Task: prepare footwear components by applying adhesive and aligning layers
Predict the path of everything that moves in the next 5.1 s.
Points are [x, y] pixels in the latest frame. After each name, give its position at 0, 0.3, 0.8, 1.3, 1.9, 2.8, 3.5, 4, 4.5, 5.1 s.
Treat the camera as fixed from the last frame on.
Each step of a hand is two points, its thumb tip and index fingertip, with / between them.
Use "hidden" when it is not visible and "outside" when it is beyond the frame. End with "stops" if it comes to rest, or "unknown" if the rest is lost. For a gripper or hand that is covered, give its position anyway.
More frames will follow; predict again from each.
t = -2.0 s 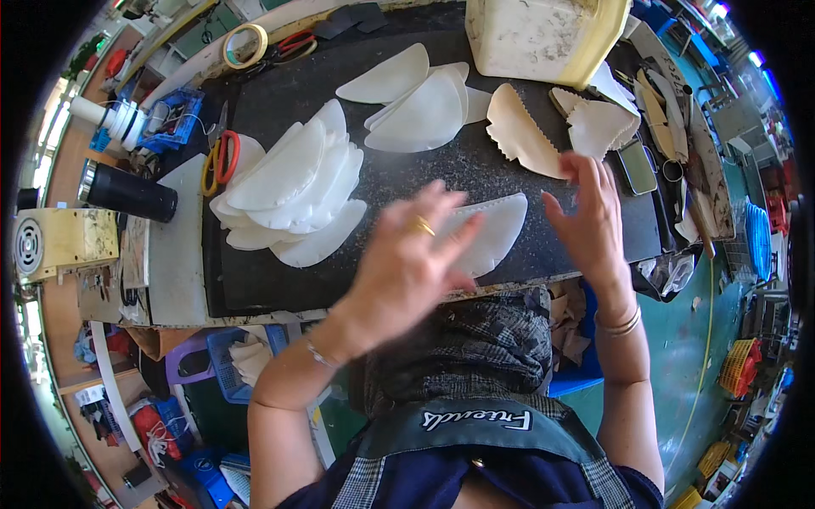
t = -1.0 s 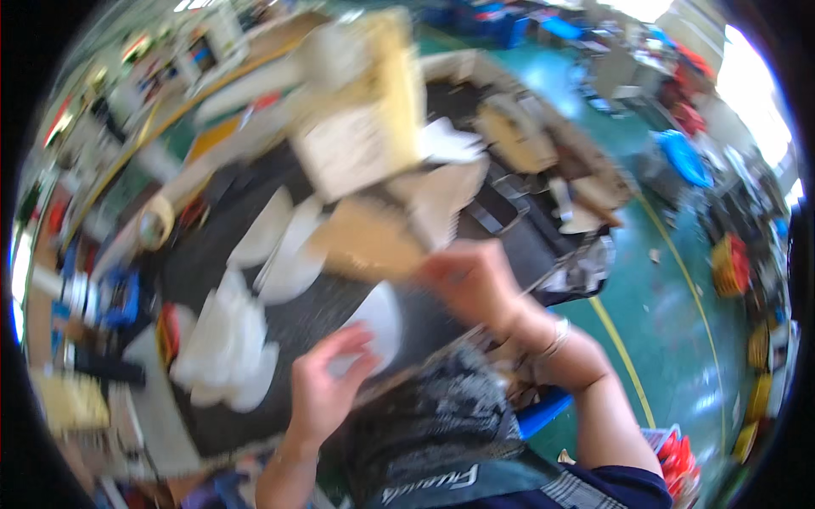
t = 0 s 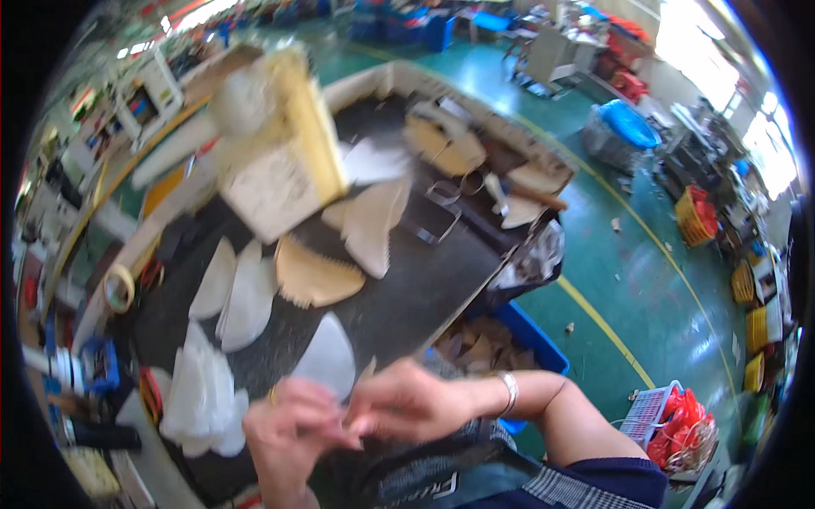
translucent half-moon piece: [247, 300] [247, 300] [247, 300] [247, 300] [247, 300] [247, 300] [247, 300] [247, 300] [312, 370] [317, 375]
serrated white adhesive sheet: [363, 382] [314, 352] [347, 380] [316, 369] hidden hidden hidden hidden hidden hidden
serrated white adhesive sheet: [312, 276] [312, 276] [312, 276] [312, 276] [307, 261] [261, 342] [322, 390] [367, 397] [301, 363] hidden
left hand: [349, 424]/[336, 421] [257, 357]/[266, 348] [335, 437]/[338, 426] [299, 396]/[297, 387] [229, 381]/[220, 359] [294, 370]/[271, 346] [302, 398]/[307, 381] [368, 452]/[376, 442] [284, 391]/[276, 380] [351, 421]/[337, 386]
right hand: [357, 431]/[361, 428] [429, 299]/[433, 321] [360, 363]/[353, 337] [344, 352]/[350, 331] [355, 266]/[352, 264] [354, 371]/[349, 374] [374, 389]/[385, 388] [408, 357]/[379, 361] [310, 357]/[310, 341] [348, 289]/[340, 278]

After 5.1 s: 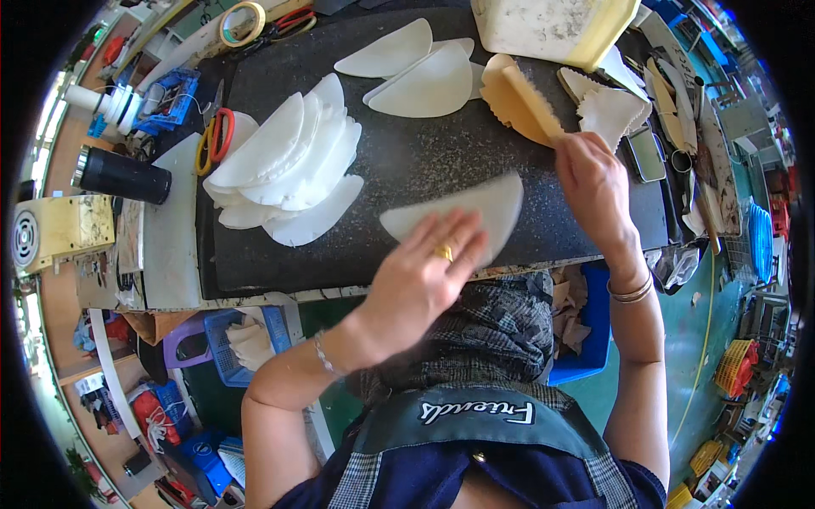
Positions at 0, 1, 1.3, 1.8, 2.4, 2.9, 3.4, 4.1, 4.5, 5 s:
translucent half-moon piece: [469, 214] [457, 199] [457, 199] [457, 199] [458, 205] [458, 208] hidden hidden hidden hidden
translucent half-moon piece: [427, 85] [427, 85] [427, 85] [427, 85] [427, 85] [427, 85] [427, 85] [422, 113] [442, 168] [480, 203]
translucent half-moon piece: hidden hidden hidden hidden hidden hidden hidden [434, 121] [445, 149] [445, 149]
serrated white adhesive sheet: [522, 99] [585, 273] [573, 282] [493, 191] [460, 204] [459, 203] hidden hidden hidden hidden
serrated white adhesive sheet: hidden [520, 103] [520, 103] [520, 103] [520, 103] [520, 103] [518, 94] [529, 99] [591, 81] [567, 264]
left hand: [459, 285]/[482, 240] [556, 323]/[577, 273] [559, 367]/[570, 311] [374, 154]/[405, 150] [413, 203]/[400, 196] [421, 226]/[430, 199] [380, 149]/[386, 107] [390, 132]/[390, 126] [422, 208]/[423, 206] [541, 350]/[566, 297]
right hand: [554, 154]/[554, 138] [589, 285]/[592, 289] [562, 325]/[580, 323] [613, 262]/[601, 275] [487, 190]/[507, 184] [518, 174]/[542, 149] [560, 146]/[558, 132] [578, 134]/[582, 132] [613, 141]/[598, 142] [548, 318]/[568, 312]

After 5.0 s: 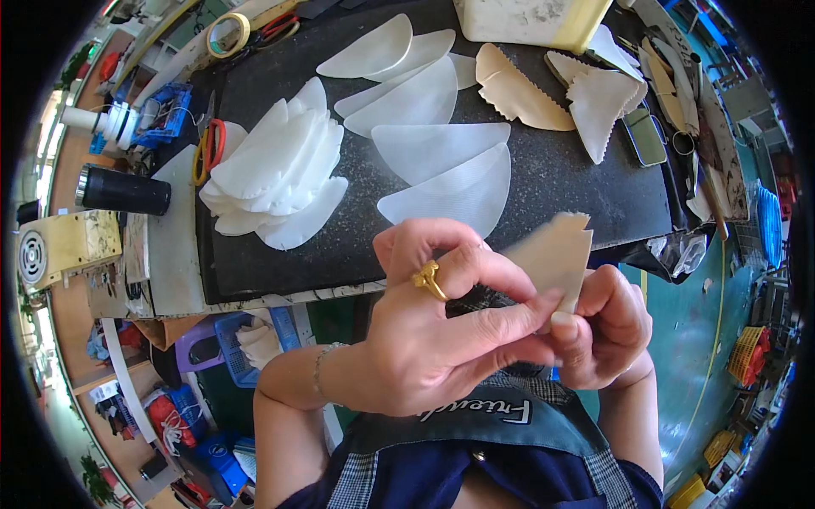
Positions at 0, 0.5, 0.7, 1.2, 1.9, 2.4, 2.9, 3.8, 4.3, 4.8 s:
translucent half-moon piece: [456, 199] [456, 199] [456, 199] [456, 199] [477, 245] [463, 213] [455, 203] stops
serrated white adhesive sheet: [550, 261] [514, 198] [497, 217] [462, 192] hidden hidden hidden hidden hidden hidden
serrated white adhesive sheet: [518, 92] [518, 92] [518, 92] [518, 92] [515, 82] [530, 80] [518, 103] [581, 247] [561, 281] [600, 209]
tan backing paper: hidden [605, 267] [585, 330] hidden hidden hidden hidden hidden hidden hidden
left hand: [527, 352]/[549, 296] [383, 165]/[414, 169] [412, 232]/[422, 225] [413, 209]/[403, 208] [458, 274]/[476, 244] [485, 311]/[473, 248] [511, 176]/[500, 150] [554, 300]/[575, 262] [542, 381]/[537, 330] [472, 207]/[488, 201]
right hand: [533, 319]/[555, 312] [644, 206]/[639, 240] [623, 303]/[567, 290] [482, 198]/[488, 180] [553, 131]/[554, 107] [568, 117]/[566, 110] [554, 191]/[551, 206] [565, 297]/[577, 305] [551, 366]/[564, 347] [628, 302]/[614, 310]

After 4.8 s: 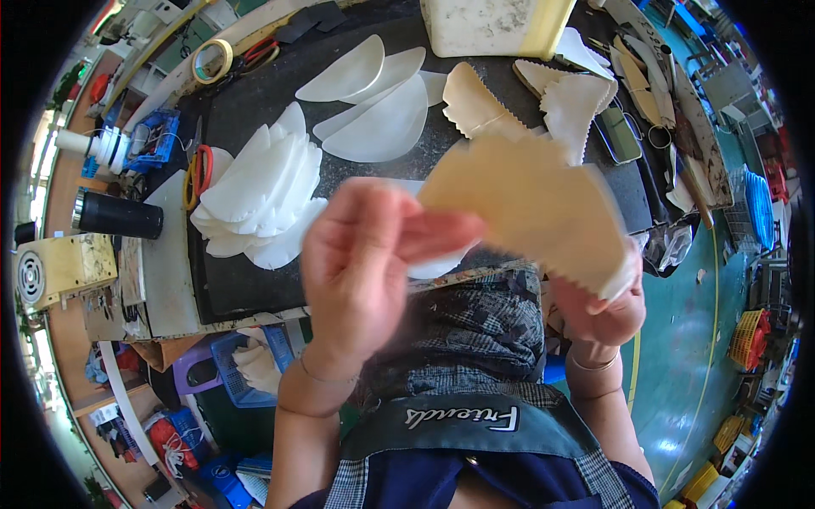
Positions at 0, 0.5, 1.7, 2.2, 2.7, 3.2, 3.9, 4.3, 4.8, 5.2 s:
translucent half-moon piece: [436, 265] hidden [414, 246] [335, 207] hidden hidden hidden hidden hidden hidden
translucent half-moon piece: [445, 203] [445, 203] [445, 203] [445, 203] [418, 225] [455, 189] stops
serrated white adhesive sheet: [535, 210] [470, 215] [413, 250] [338, 203] [261, 192] stops
serrated white adhesive sheet: [478, 102] [478, 102] [478, 102] [478, 102] [478, 110] [557, 46] [736, 266] [652, 379] [518, 129] [607, 261]
tan backing paper: hidden hidden hidden hidden hidden hidden hidden hidden [583, 223] [570, 338]
left hand: [408, 225]/[429, 217] [392, 197]/[433, 190] [375, 241]/[381, 232] [338, 265]/[344, 237] [437, 299]/[428, 243] [515, 193]/[496, 128] [526, 282]/[538, 232] [510, 297]/[510, 254] [347, 155]/[393, 136] [420, 272]/[445, 275]
right hand: [584, 295]/[573, 304] [617, 251]/[590, 259] [431, 255]/[448, 236] [509, 203]/[506, 179] [533, 138]/[531, 134] [573, 128]/[565, 135] [527, 252]/[536, 264] [505, 272]/[513, 278] [594, 180]/[599, 189] [600, 249]/[507, 263]

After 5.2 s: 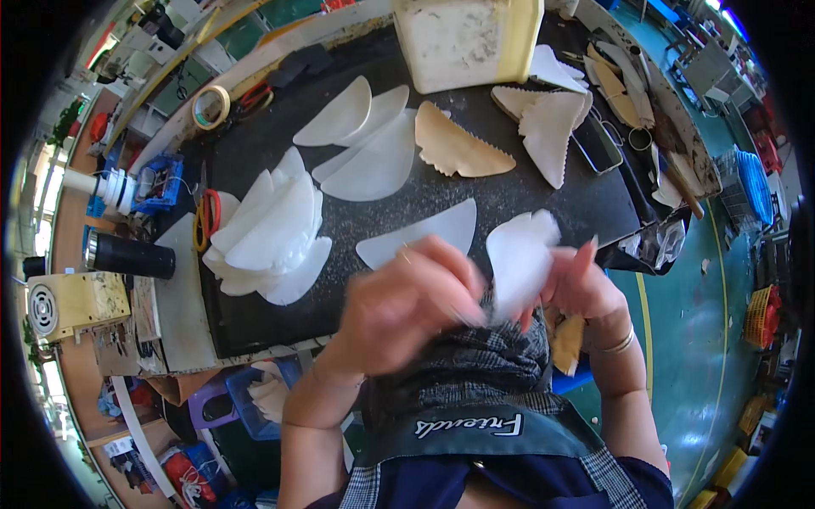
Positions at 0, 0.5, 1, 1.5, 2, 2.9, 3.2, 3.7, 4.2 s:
translucent half-moon piece: [427, 233] [427, 233] [429, 247] [405, 236] [405, 236] [405, 236] [405, 236] [405, 236] hidden
serrated white adhesive sheet: [520, 261] [418, 243] [435, 244] hidden hidden hidden hidden hidden hidden
serrated white adhesive sheet: [456, 146] [456, 146] [456, 146] [490, 119] [511, 126] [540, 138] [458, 228] [523, 290] [472, 216]
left hand: [425, 290]/[447, 292] [378, 244]/[371, 241] [412, 278]/[416, 240] [468, 342]/[475, 324] [495, 274]/[488, 185] [551, 221]/[539, 184] [520, 259]/[515, 228] [541, 356]/[550, 311] [399, 202]/[431, 199]
right hand: [589, 259]/[506, 280] [442, 236]/[464, 226] [500, 196]/[507, 165] [527, 160]/[527, 154] [548, 173]/[547, 163] [554, 239]/[546, 240] [548, 278]/[539, 284] [557, 322]/[570, 321] [594, 232]/[585, 237]

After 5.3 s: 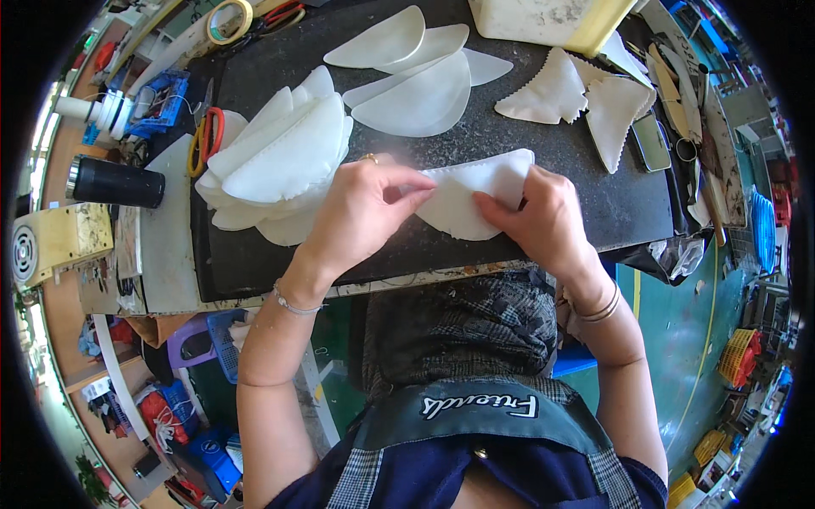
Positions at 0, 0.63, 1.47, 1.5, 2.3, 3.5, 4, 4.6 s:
translucent half-moon piece: [469, 204] [250, 149] hidden hidden hidden hidden hidden hidden
serrated white adhesive sheet: [471, 193] [250, 146] [263, 131] stops
serrated white adhesive sheet: [548, 93] [545, 93] [488, 132] [489, 131] [607, 263] [618, 220] [556, 192] [560, 231]
tan backing paper: hidden hidden hidden hidden hidden hidden [627, 214] [588, 298]
left hand: [423, 194]/[425, 186] [321, 154]/[323, 108] [532, 202]/[529, 183] [531, 197]/[528, 178] [575, 345]/[590, 299] [579, 276]/[586, 224] [473, 146]/[515, 146] [480, 299]/[504, 281]
right hand: [489, 199]/[513, 189] [522, 125]/[548, 116] [574, 220]/[566, 198] [573, 220]/[562, 193] [589, 300]/[594, 301] [578, 257]/[576, 246] [665, 235]/[660, 241] [561, 228]/[552, 195]

